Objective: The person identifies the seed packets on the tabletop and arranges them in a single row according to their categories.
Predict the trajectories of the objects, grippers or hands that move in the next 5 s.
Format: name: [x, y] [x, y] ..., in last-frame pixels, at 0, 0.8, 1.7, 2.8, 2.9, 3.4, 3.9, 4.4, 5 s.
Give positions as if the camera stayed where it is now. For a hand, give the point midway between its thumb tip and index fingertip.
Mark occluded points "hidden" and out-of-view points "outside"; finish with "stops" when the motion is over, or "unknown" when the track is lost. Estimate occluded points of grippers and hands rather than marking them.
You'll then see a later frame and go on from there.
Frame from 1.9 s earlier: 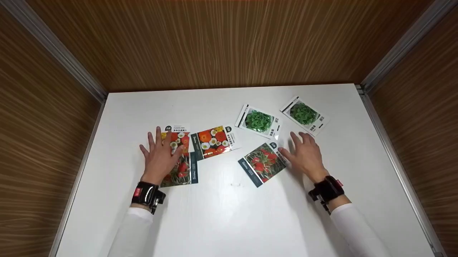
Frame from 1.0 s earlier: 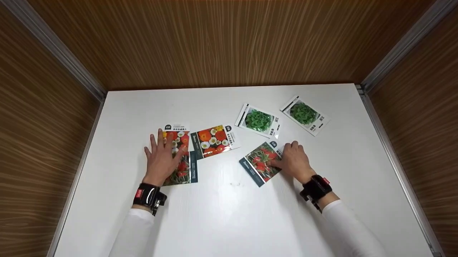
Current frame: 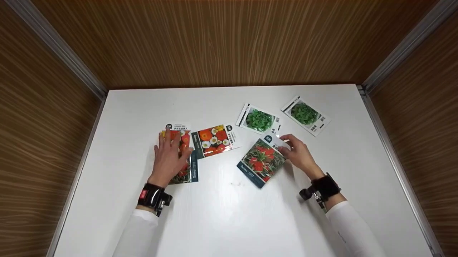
red balsam flower seed packet: [263, 160] [244, 157] [223, 166] [223, 173] stops
red balsam flower seed packet: [178, 169] [178, 169] [178, 169] [178, 169] [178, 169] [178, 169] [173, 169] [174, 173] [187, 155]
left hand: [190, 139] [231, 146] [213, 161] [215, 171] [215, 171] [194, 156] [187, 158] [178, 156] [183, 140]
right hand: [282, 142] [259, 135] [263, 134] [262, 138] [262, 138] [262, 139] [262, 140] [263, 139] [259, 140]

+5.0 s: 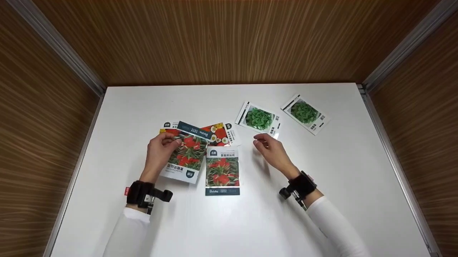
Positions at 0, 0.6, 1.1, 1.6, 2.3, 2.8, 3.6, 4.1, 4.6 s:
red balsam flower seed packet: [186, 152] [212, 153] [222, 156] [232, 136] [240, 122] [232, 128] [240, 148] [254, 163] [255, 168]
left hand: [182, 137] [213, 138] [228, 140] [214, 121] [226, 130] [221, 130] [229, 139] [216, 139] [213, 142]
right hand: [258, 138] [248, 137] [241, 144] [256, 136] [260, 130] [252, 135] [257, 138] [269, 152] [272, 160]

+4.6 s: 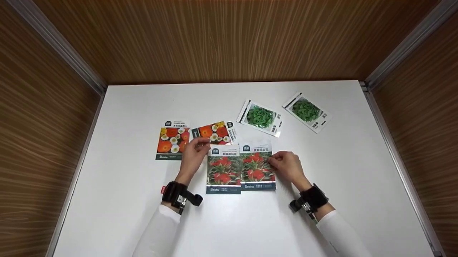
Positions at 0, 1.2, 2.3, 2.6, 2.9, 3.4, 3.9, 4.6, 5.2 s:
red balsam flower seed packet: [224, 169] [223, 167] [202, 172] stops
red balsam flower seed packet: [257, 166] [256, 169] [236, 172] stops
orange and white poppy seed packet: [173, 140] [173, 140] [173, 140] [173, 140] [174, 140] [174, 141] [167, 138] [172, 121] [220, 132]
left hand: [214, 141] [253, 179] [214, 150] [187, 133] [178, 133] [174, 131] [160, 128] [164, 112] [213, 118]
right hand: [274, 158] [282, 148] [276, 145] [276, 146] [276, 146] [275, 146] [275, 146] [274, 146] [267, 149]

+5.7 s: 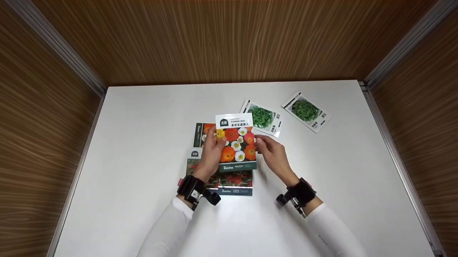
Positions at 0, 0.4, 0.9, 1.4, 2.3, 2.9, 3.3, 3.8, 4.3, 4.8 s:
orange and white poppy seed packet: [236, 142] [241, 147] [250, 149] [264, 155] [276, 168] [271, 172] stops
orange and white poppy seed packet: [206, 133] [206, 133] [206, 133] [206, 133] [206, 133] [206, 133] [206, 133] [206, 133] [219, 132] [216, 128]
left hand: [226, 128] [233, 133] [227, 132] [212, 132] [204, 132] [202, 132] [200, 132] [206, 127] [222, 130] [217, 124]
right hand: [259, 136] [258, 139] [267, 142] [281, 148] [292, 159] [288, 165] [287, 165] [293, 158] stops

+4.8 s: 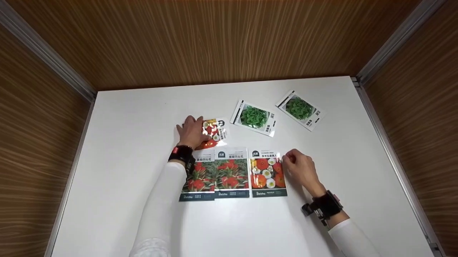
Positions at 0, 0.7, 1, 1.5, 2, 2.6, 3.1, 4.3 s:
orange and white poppy seed packet: [208, 133] [197, 125] [202, 115] [214, 108] [237, 130] [246, 140] [270, 148] [303, 170]
left hand: [211, 126] [196, 117] [197, 109] [207, 110] [231, 135] [237, 141] [217, 132] [204, 133]
right hand: [289, 156] [288, 155] [290, 152] [281, 146] [268, 135] [266, 136] [289, 143] [321, 161]

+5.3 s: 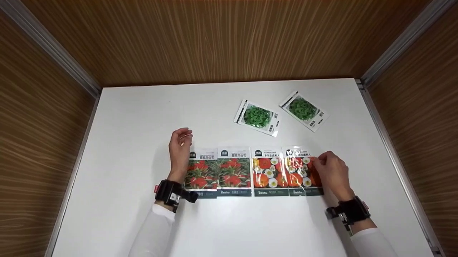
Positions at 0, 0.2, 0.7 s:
right hand: [320, 158] [308, 141] [276, 116]

